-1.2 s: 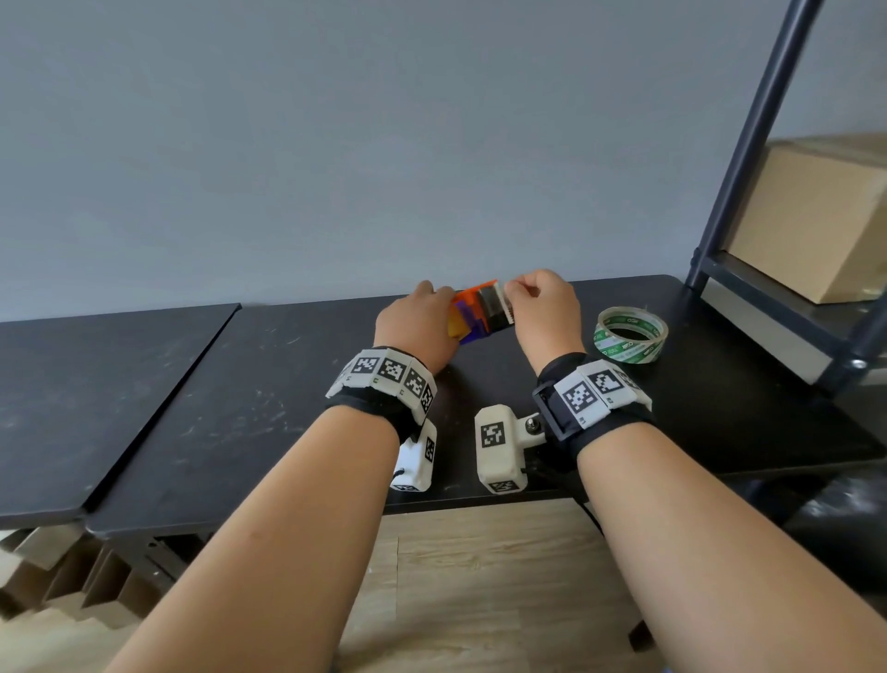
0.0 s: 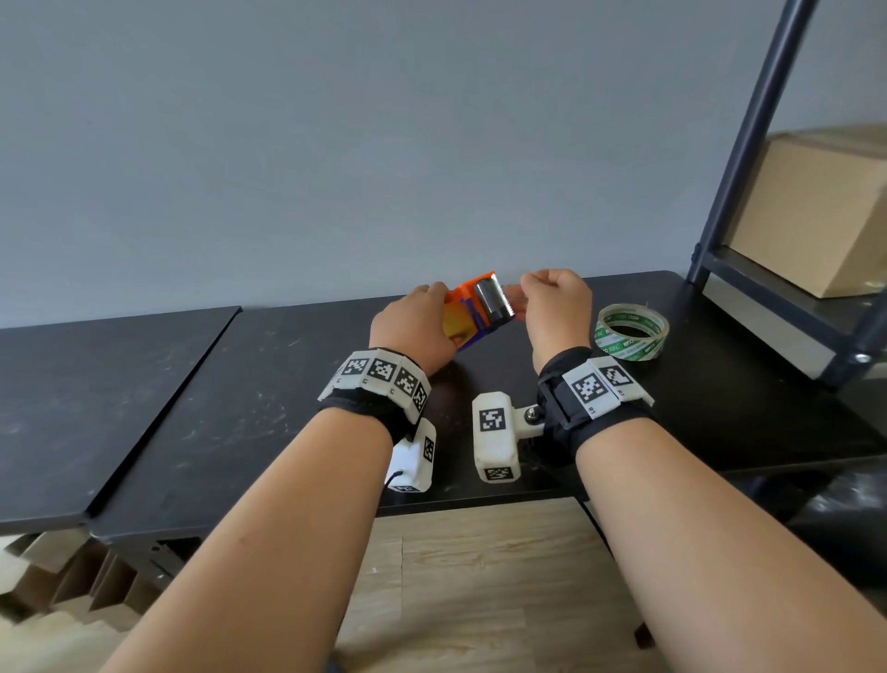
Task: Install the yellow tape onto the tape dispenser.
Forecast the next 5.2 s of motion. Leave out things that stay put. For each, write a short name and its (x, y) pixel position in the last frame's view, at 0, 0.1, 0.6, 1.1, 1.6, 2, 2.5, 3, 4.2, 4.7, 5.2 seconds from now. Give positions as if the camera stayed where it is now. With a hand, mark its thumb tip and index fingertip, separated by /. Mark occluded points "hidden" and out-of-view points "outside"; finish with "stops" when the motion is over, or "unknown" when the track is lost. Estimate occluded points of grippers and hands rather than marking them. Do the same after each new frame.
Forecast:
orange and blue tape dispenser with yellow tape: (471, 312) (470, 312) (463, 321) (459, 328) (463, 327) (468, 321) (469, 319) (453, 316) (467, 319) (465, 321) (478, 317)
left hand: (456, 334)/(447, 303) (458, 335)/(446, 304) (455, 343)/(455, 304) (469, 345)/(454, 296) (481, 349)/(476, 307) (473, 328)/(475, 278) (482, 279)/(478, 254) (433, 240)/(431, 235) (442, 226)/(437, 239) (437, 243)/(432, 261) (414, 234)/(422, 241)
right hand: (521, 278)/(519, 275) (519, 283)/(518, 277) (526, 298)/(523, 287) (508, 355)/(493, 310) (476, 372)/(473, 314) (476, 361)/(487, 343) (462, 353)/(477, 332) (436, 308)/(451, 344) (449, 302)/(465, 335) (448, 300)/(463, 332) (464, 288)/(471, 324)

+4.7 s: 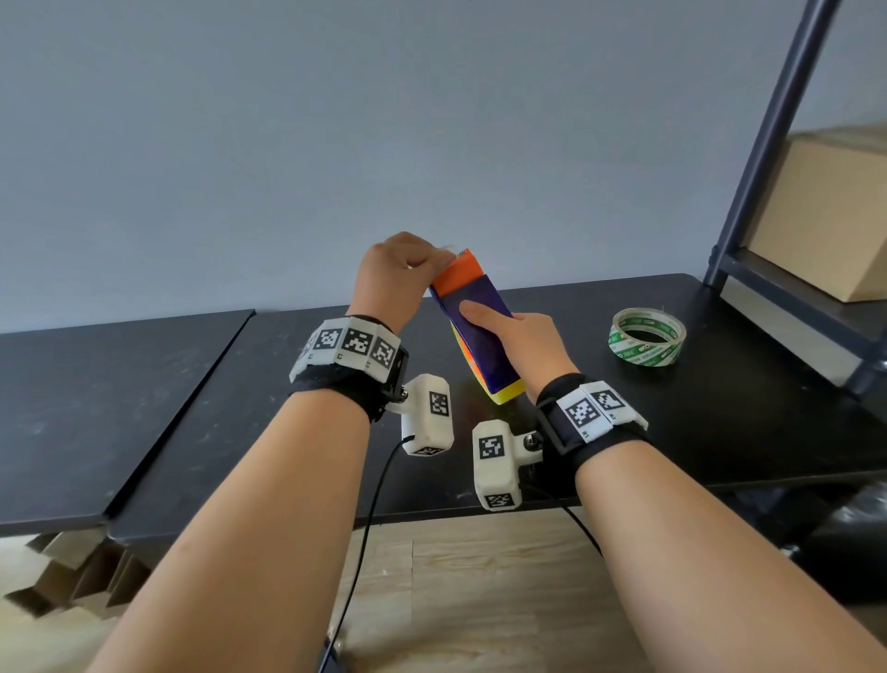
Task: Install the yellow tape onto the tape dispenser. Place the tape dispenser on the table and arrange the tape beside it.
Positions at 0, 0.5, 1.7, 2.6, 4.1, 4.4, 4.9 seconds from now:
orange and blue tape dispenser with yellow tape: (478, 326) (491, 322) (467, 340) (498, 343) (478, 331) (463, 326) (440, 323)
green and white tape roll: (646, 337) (646, 337) (646, 337) (646, 337) (646, 336) (614, 335) (541, 329)
small scrap of clear tape: hidden (426, 238) (412, 290) (522, 293) hidden (588, 341) (516, 336)
left hand: (450, 248)/(445, 265) (427, 239)/(435, 245) (396, 297)/(419, 303) (501, 310)/(524, 312) (558, 324)/(547, 312) (532, 343)/(515, 333) (458, 342)/(448, 335)
right hand: (461, 305)/(476, 336) (477, 293)/(484, 329) (463, 299)/(468, 302) (526, 294)/(525, 298) (638, 335)/(656, 338) (600, 340)/(620, 346) (530, 332)/(555, 346)

